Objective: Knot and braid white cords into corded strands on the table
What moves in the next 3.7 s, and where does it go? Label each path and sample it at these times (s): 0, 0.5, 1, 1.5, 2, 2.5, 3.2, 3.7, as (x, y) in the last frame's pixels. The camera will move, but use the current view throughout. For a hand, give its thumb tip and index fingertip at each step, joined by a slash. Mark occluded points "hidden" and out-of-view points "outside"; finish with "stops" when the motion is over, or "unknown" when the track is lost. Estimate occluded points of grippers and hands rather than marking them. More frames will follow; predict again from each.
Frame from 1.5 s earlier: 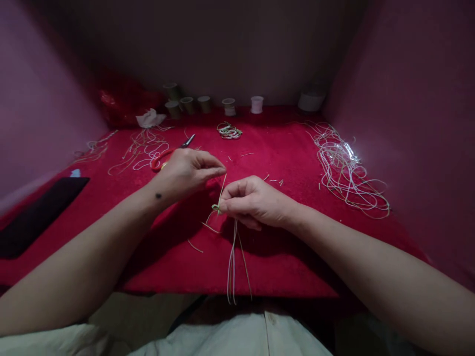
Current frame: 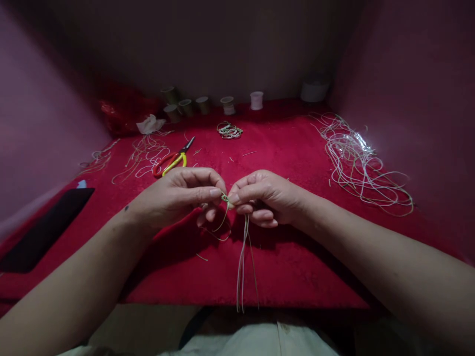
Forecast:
bundle of knotted white and pale green cords: (246, 222) (246, 227) (241, 215) (237, 217) (235, 218) (236, 218) (236, 215) (238, 212)
left hand: (222, 194)/(223, 196) (228, 198)/(226, 197) (223, 184)/(225, 185) (228, 187)/(223, 189) (227, 187)/(223, 190) (230, 191)/(222, 189) (226, 186)/(221, 186) (225, 189)/(227, 189)
right hand: (232, 205)/(238, 205) (230, 213)/(237, 212) (232, 191)/(235, 192) (228, 194)/(234, 199) (226, 191)/(234, 198) (224, 191)/(234, 201) (226, 186)/(237, 193) (230, 181)/(236, 187)

